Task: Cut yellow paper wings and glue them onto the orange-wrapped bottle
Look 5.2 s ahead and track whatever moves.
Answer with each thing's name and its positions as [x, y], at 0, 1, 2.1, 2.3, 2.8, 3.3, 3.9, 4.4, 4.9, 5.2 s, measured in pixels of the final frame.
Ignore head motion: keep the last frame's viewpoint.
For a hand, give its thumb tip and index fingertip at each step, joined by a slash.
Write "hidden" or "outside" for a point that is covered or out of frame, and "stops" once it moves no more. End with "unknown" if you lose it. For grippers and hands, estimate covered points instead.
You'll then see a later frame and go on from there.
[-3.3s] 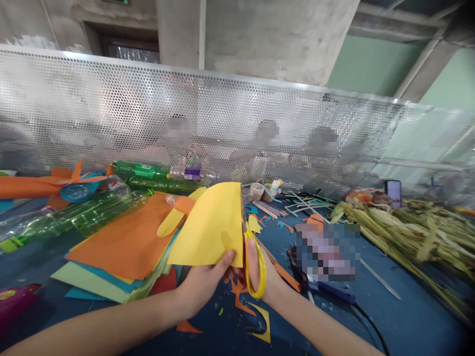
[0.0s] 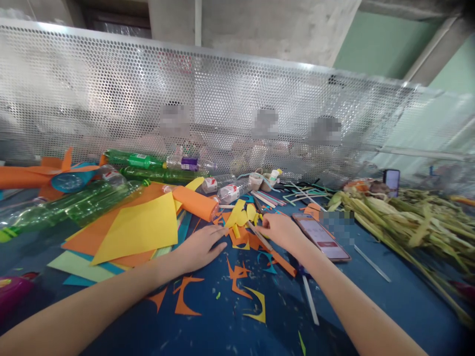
long yellow paper strip: [235, 217] [235, 278] [244, 284] [241, 287] [239, 288] [239, 288] [239, 288] [239, 288] [240, 290] [237, 297]
beige pen: [259, 236] [258, 237] [251, 226] [248, 222] [248, 251] [248, 259] [246, 256] [249, 254] [244, 247] [246, 247]
left hand: [226, 244]/[231, 231] [244, 321]/[250, 282] [239, 305]/[247, 284] [241, 319]/[249, 290] [232, 263]/[238, 261] [232, 268]/[237, 274] [233, 266]/[243, 268] [237, 267]/[237, 270] [220, 315]/[239, 284] [222, 313]/[240, 288]
right hand: [259, 226]/[266, 229] [257, 232]/[247, 235] [238, 225]/[239, 230] [241, 218]/[241, 221] [232, 245]/[241, 252] [229, 251]/[241, 260] [234, 245]/[243, 257] [244, 238]/[249, 252] [235, 239]/[243, 245] [238, 239]/[247, 246]

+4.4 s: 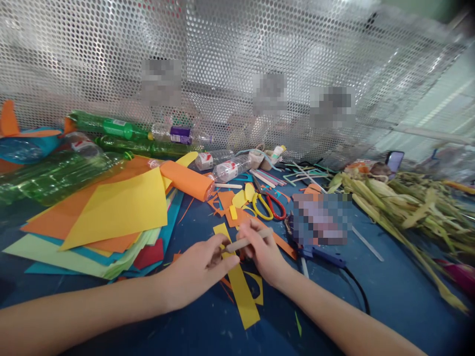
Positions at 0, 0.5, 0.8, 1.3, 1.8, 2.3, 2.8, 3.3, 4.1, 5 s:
beige pen: [249, 240] [242, 232] [244, 231] [242, 233] [242, 234] [241, 233] [242, 231] [243, 230] [248, 230] [251, 232]
left hand: [235, 256]/[233, 256] [214, 301]/[235, 268] [216, 299]/[236, 273] [212, 294]/[234, 265] stops
right hand: [244, 222]/[249, 238] [233, 223]/[242, 229] [236, 222]/[246, 230] [234, 224]/[244, 232] [234, 225]/[244, 233] [233, 225]/[243, 233] [233, 223]/[244, 231] [234, 222]/[245, 229] [241, 222]/[251, 230] [245, 223]/[254, 231]

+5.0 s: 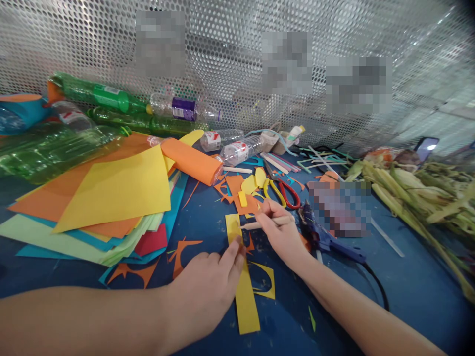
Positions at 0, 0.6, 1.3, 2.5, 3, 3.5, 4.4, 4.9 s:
long yellow paper strip: [243, 274] [243, 274] [243, 274] [241, 275] [227, 243] [242, 283] stops
beige pen: [265, 222] [259, 223] [259, 223] [267, 214] [277, 209] [257, 228] [255, 229] [253, 231]
left hand: [220, 286]/[242, 256] [222, 285]/[245, 255] [223, 285]/[244, 256] [230, 270]/[243, 261] [242, 232]/[238, 233] [234, 256]/[233, 256] [222, 286]/[242, 261] [230, 278]/[237, 259]
right hand: [258, 213]/[269, 222] [249, 213]/[262, 222] [251, 213]/[263, 223] [264, 199]/[266, 211] [267, 204]/[261, 203] [239, 228]/[239, 218] [242, 218]/[253, 226] [241, 221]/[251, 228]

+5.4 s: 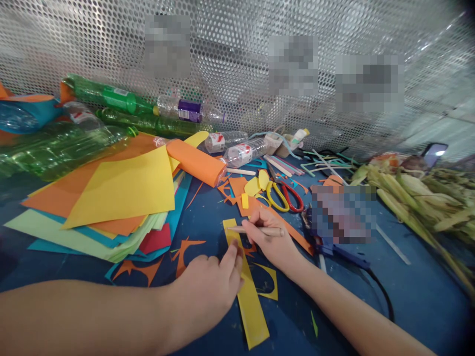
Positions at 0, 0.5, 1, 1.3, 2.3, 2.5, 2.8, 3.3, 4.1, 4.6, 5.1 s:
long yellow paper strip: [246, 282] [246, 282] [246, 282] [246, 282] [246, 281] [246, 281] [246, 281] [246, 282] [246, 282] [246, 282] [237, 276]
beige pen: [256, 230] [258, 230] [258, 228] [261, 228] [264, 230] [269, 222] [260, 229] [258, 231] [265, 227] [264, 228] [275, 218]
left hand: [230, 281]/[240, 262] [233, 279]/[241, 260] [232, 280]/[242, 258] [232, 280]/[242, 257] [228, 283]/[242, 265] [226, 282]/[241, 266] [232, 281]/[240, 265] [237, 281]/[240, 262] [233, 281]/[242, 261] [233, 282]/[241, 263] [220, 268]/[241, 251]
right hand: [243, 221]/[253, 229] [243, 219]/[253, 228] [244, 218]/[255, 227] [247, 217]/[258, 226] [256, 219]/[268, 230] [260, 210]/[269, 222] [250, 217]/[262, 227] [245, 222]/[255, 231] [257, 215]/[269, 227] [255, 217]/[267, 228] [269, 203]/[274, 218]

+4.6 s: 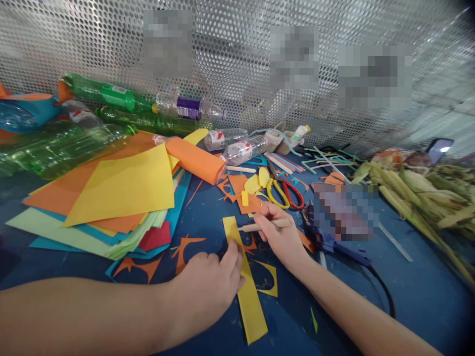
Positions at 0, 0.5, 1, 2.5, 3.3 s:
long yellow paper strip: [246, 279] [236, 272] stops
beige pen: [263, 225] [275, 215] [267, 224] [254, 223] [250, 200]
left hand: [233, 278]/[240, 260] [220, 265]/[240, 248] [216, 214]/[227, 208] [231, 229]/[236, 228] [238, 243]/[236, 215]
right hand: [254, 214]/[267, 225] [268, 201]/[273, 215] [273, 206]/[278, 221] [260, 206]/[257, 223] [259, 210]/[253, 203]

